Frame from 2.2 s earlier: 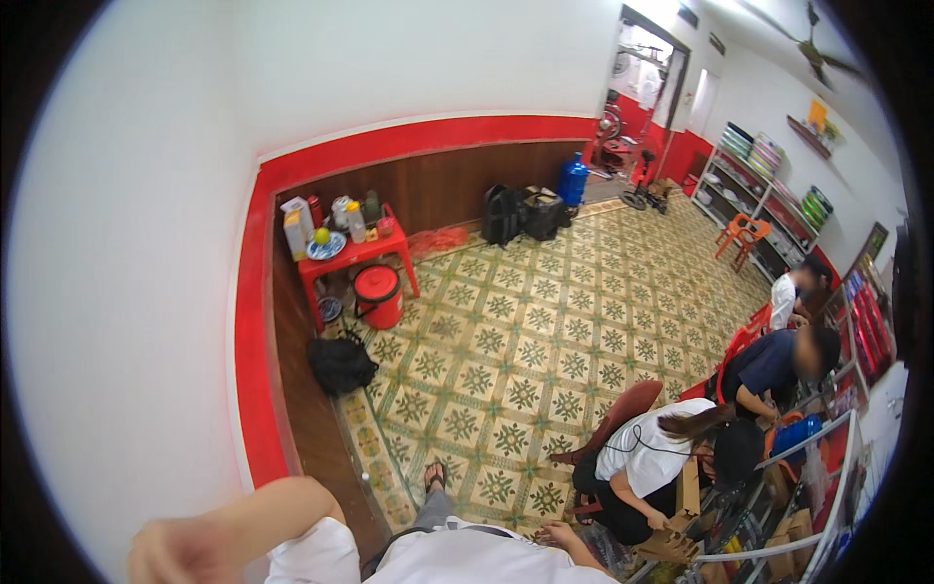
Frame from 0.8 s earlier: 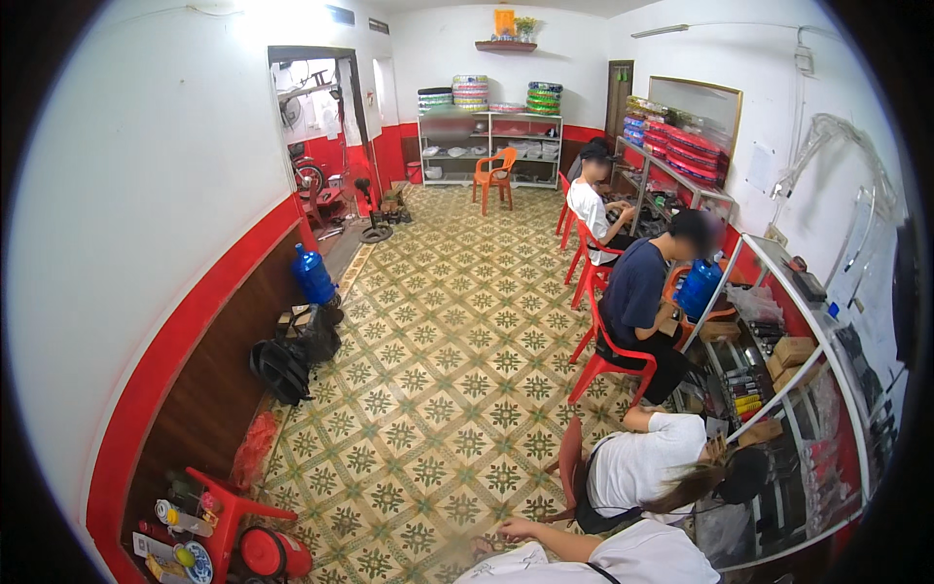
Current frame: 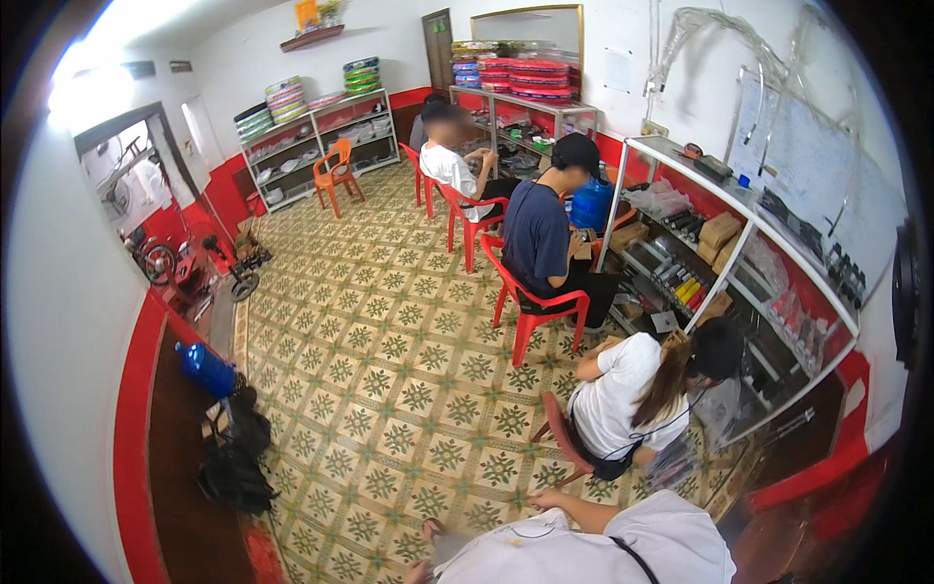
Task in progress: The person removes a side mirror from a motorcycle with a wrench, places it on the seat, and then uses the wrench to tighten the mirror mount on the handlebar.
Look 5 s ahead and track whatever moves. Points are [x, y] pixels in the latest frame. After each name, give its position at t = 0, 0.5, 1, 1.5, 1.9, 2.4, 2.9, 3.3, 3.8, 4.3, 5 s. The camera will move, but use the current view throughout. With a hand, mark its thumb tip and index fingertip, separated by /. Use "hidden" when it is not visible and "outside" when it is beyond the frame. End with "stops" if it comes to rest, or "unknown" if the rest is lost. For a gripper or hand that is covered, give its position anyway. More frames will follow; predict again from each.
left hand: [426, 553]/[429, 555] [385, 494]/[387, 498] [388, 439]/[391, 443] [354, 390]/[356, 395] [347, 394]/[348, 400] [352, 355]/[353, 361] [345, 360]/[347, 366] [336, 353]/[337, 360] [358, 318]/[356, 326] [352, 306]/[349, 315] [343, 286]/[343, 294]
right hand: [524, 504]/[526, 505] [496, 509]/[500, 512] [487, 450]/[485, 456] [428, 352]/[425, 356] [441, 387]/[441, 393] [441, 390]/[441, 398] [422, 386]/[425, 390] [423, 375]/[425, 377] [432, 297]/[431, 301] [417, 277]/[418, 281] [393, 274]/[395, 279]

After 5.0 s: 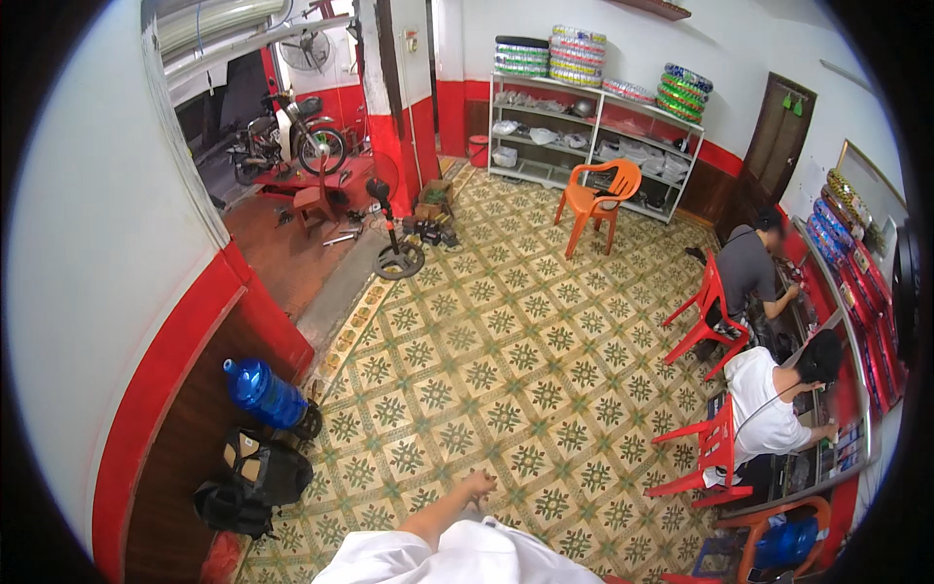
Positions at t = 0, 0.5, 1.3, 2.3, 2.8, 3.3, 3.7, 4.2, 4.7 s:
left hand: [498, 486]/[491, 488] [433, 463]/[431, 469] [406, 469]/[416, 473] [374, 545]/[379, 542] outside outside unknown
right hand: [568, 537]/[563, 543] [551, 510]/[552, 513] [510, 391]/[513, 404] [308, 525]/[315, 518] outside unknown

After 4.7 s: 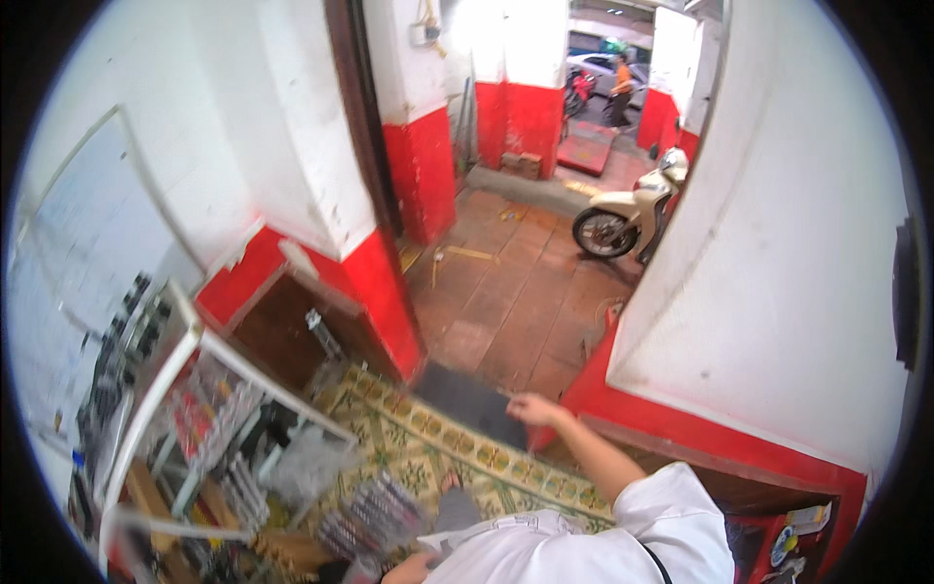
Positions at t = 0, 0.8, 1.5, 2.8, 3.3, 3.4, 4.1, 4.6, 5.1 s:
silver open-end wrench with socket end: hidden hidden hidden [723, 174] [732, 180] [732, 184] [736, 181] [743, 149] [725, 171]
left hand: [445, 564]/[444, 553] [430, 340]/[428, 347] [540, 208]/[539, 215] [682, 175]/[681, 176] [699, 178]/[699, 177] [699, 178]/[698, 177] [699, 178]/[699, 177] [698, 178]/[698, 178] [691, 179]/[690, 180]
right hand: [513, 412]/[512, 413] [548, 355]/[545, 361] [581, 326]/[577, 326] [702, 249]/[702, 252] [730, 223]/[735, 223] [730, 224]/[734, 225] [732, 212]/[734, 214] [760, 200]/[759, 197] [722, 228]/[721, 221]

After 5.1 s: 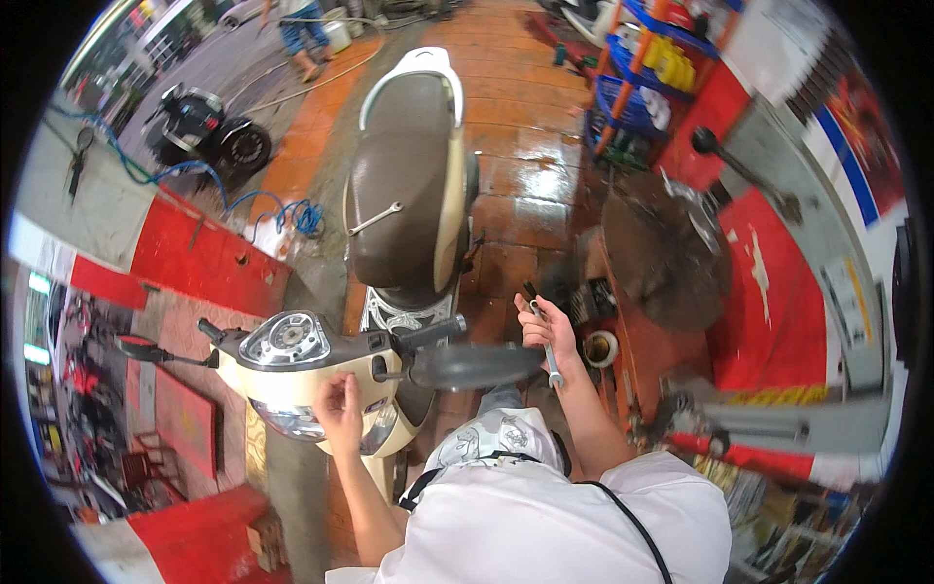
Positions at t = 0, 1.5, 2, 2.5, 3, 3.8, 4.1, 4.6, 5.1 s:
silver open-end wrench with socket end: [543, 336] [383, 472] outside hidden hidden hidden outside [706, 553] [693, 560]
left hand: [351, 380]/[353, 380] [398, 371]/[380, 359] unknown
right hand: [541, 297]/[523, 297] [410, 348]/[396, 334] outside unknown

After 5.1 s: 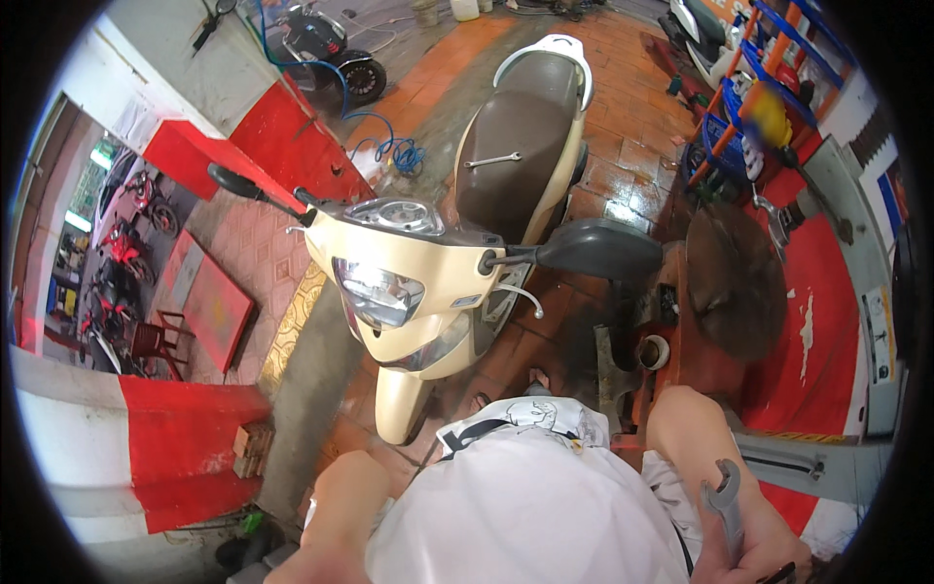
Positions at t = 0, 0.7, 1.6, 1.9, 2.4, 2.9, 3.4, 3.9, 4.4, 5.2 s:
silver open-end wrench with socket end: [733, 526] [772, 479] [553, 301] [539, 272] [533, 258] [532, 263] [533, 268] [527, 254] [510, 238] [516, 245]
left hand: outside [497, 282]/[474, 261] [474, 278]/[475, 270] [468, 275]/[480, 271] [477, 278]/[490, 273] [472, 275]/[488, 267] [462, 280]/[484, 265] [465, 289]/[481, 268] [470, 284]/[483, 266] outside/[195, 540]

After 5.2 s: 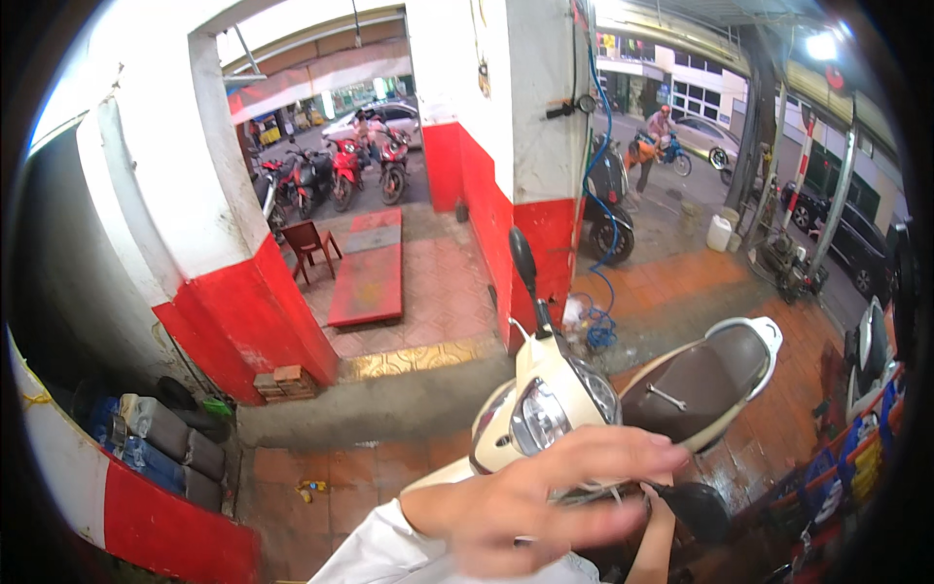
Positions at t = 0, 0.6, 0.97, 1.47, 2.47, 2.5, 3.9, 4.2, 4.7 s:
silver open-end wrench with socket end: [641, 469] [642, 475] [641, 479] [653, 470] [648, 462] [647, 461] [639, 471] [629, 481] [618, 484]
left hand: [570, 561]/[654, 509] [595, 507]/[613, 498] [604, 492]/[607, 470] [611, 496]/[615, 469] [607, 502]/[618, 471] [607, 503]/[618, 471] [616, 484]/[618, 461] [617, 480]/[618, 456] [605, 472]/[628, 453]
right hand: [632, 457]/[627, 460] [628, 458]/[622, 460] [629, 458]/[622, 459] [631, 458]/[627, 458] [627, 454]/[623, 457] [626, 454]/[622, 457] [623, 455]/[617, 457] [621, 455]/[616, 458] [615, 472]/[614, 469]

